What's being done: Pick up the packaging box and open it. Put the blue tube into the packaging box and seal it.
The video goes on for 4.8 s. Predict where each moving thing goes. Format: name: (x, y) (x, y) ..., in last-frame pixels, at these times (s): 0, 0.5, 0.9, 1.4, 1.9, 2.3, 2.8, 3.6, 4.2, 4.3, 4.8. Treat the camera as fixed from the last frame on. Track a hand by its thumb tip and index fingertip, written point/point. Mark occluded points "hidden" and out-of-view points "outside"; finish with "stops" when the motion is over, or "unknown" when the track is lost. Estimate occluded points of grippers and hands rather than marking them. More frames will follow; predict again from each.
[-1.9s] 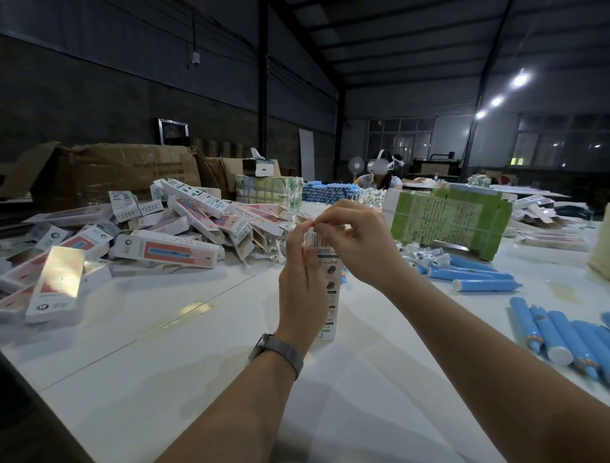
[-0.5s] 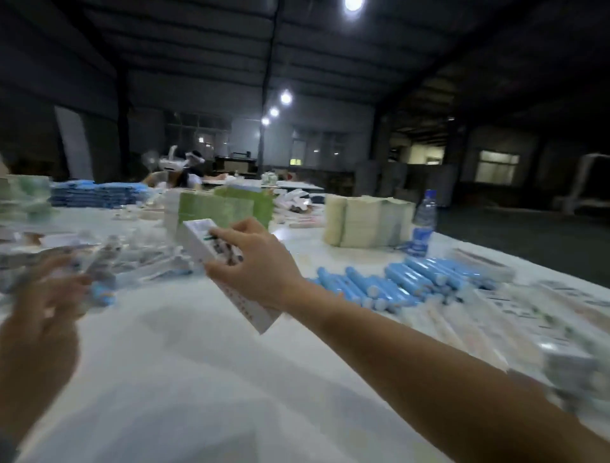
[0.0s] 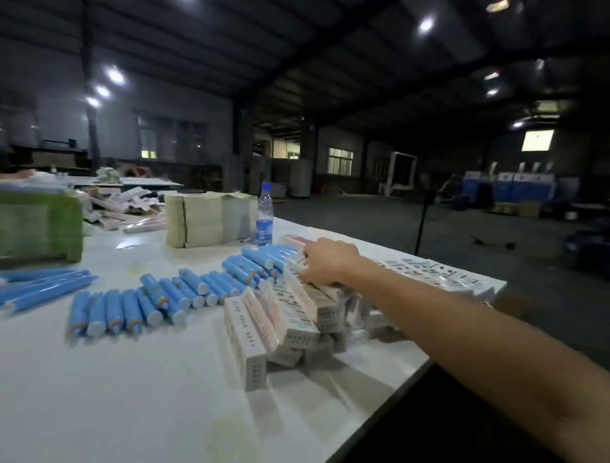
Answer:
blue tube: (79, 312) (79, 312) (79, 312) (79, 312) (79, 312) (79, 312) (79, 312) (79, 306) (18, 328) (14, 320) outside

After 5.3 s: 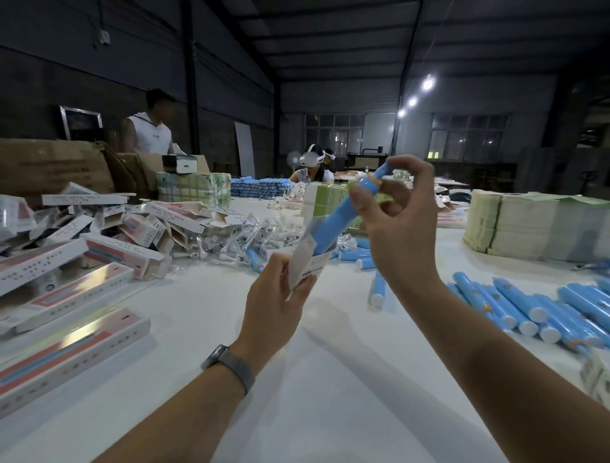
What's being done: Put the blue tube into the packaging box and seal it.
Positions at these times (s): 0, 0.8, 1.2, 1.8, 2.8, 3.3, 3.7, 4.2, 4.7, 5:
white and pink packaging box: (303, 269) (252, 243) (243, 248) (238, 249) (292, 270) (283, 275) (284, 279) stops
left hand: (313, 274)/(295, 276) (258, 254)/(245, 256) (243, 257)/(233, 254) (237, 256)/(229, 253) (295, 271)/(288, 265) (288, 263)/(283, 258) (274, 252)/(267, 223) (272, 248)/(278, 226) stops
right hand: (350, 184)/(384, 164) (289, 241)/(285, 234) (240, 267)/(244, 255) (247, 248)/(242, 255) (314, 200)/(311, 196) (293, 223)/(302, 204) (281, 241)/(297, 214) (285, 242)/(293, 223) (286, 241)/(292, 231) (281, 243)/(292, 231)

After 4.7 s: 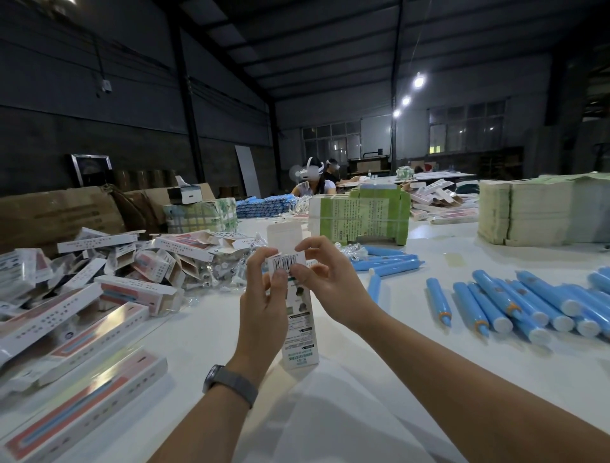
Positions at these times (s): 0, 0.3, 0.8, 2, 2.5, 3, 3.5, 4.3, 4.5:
left hand: (281, 269)/(282, 253) (281, 270)/(282, 252) (277, 269)/(264, 252) (313, 309)/(275, 248) (313, 308)/(273, 244) (315, 302)/(271, 242) (319, 298)/(278, 256) (320, 301)/(282, 252) (318, 297)/(284, 255)
right hand: (293, 264)/(297, 252) (288, 266)/(297, 252) (286, 264)/(277, 250) (278, 258)/(274, 257) (280, 247)/(273, 246) (280, 248)/(273, 251) (307, 237)/(285, 240) (297, 255)/(269, 242) (297, 253)/(275, 243)

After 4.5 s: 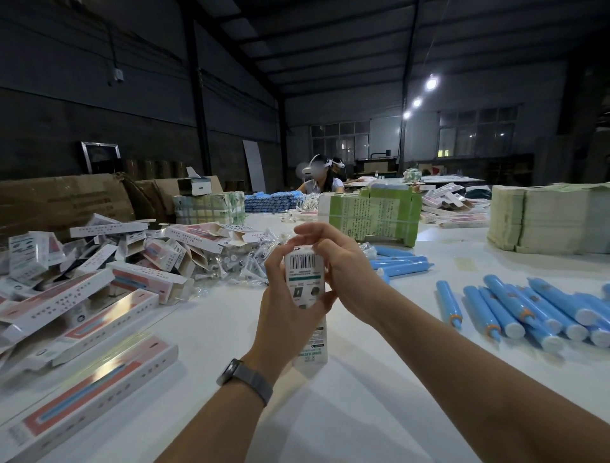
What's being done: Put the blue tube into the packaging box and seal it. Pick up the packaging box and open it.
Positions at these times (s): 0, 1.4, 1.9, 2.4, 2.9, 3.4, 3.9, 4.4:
white and pink packaging box: (90, 393) (90, 393) (90, 393) (90, 393) (175, 370) (314, 290) (345, 310) (297, 295)

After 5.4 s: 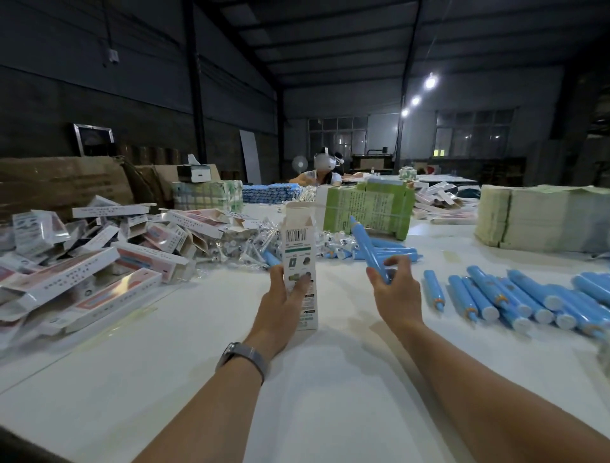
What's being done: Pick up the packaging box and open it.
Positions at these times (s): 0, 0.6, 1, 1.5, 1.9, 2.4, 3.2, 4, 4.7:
white and pink packaging box: (300, 275) (307, 273) (305, 272) (307, 275) (300, 273) (234, 255) (225, 259) (275, 257) (288, 258)
blue tube: (369, 249) (358, 176) (321, 179) (310, 187) (298, 204) hidden hidden hidden hidden
small white part in clear wrapper: hidden hidden hidden hidden hidden hidden hidden (282, 198) (290, 226)
left hand: (305, 274)/(297, 275) (315, 284)/(298, 277) (313, 282)/(299, 276) (314, 283)/(300, 275) (312, 280)/(298, 273) (255, 264)/(240, 267) (244, 264)/(231, 270) (288, 271)/(274, 268) (303, 272)/(288, 267)
right hand: (370, 267)/(384, 269) (335, 191)/(349, 170) (308, 178)/(308, 189) (295, 197)/(319, 133) (288, 203)/(295, 162) (277, 216)/(271, 217) (261, 262)/(258, 258) (283, 193)/(291, 207) (296, 222)/(293, 218)

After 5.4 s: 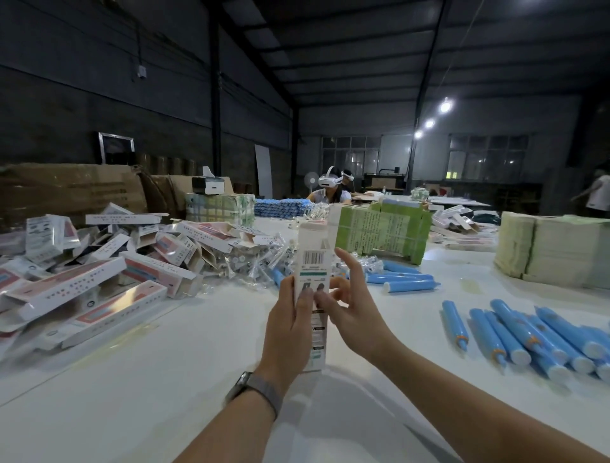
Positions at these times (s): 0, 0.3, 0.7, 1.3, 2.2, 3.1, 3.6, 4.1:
white and pink packaging box: (313, 304) (312, 309) (313, 310) (311, 311) stops
left hand: (306, 288)/(311, 275) (302, 274)/(301, 242) (301, 271)/(307, 251) (297, 273)/(304, 250) (300, 273)/(304, 249) (301, 274)/(299, 241) (302, 274)/(297, 240) (297, 271)/(292, 244)
right hand: (317, 291)/(330, 251) (311, 302)/(330, 245) (312, 302)/(327, 243) (312, 258)/(315, 253) (301, 253)/(302, 260) (302, 261)/(293, 258) (304, 252)/(295, 251) (304, 248)/(293, 245)

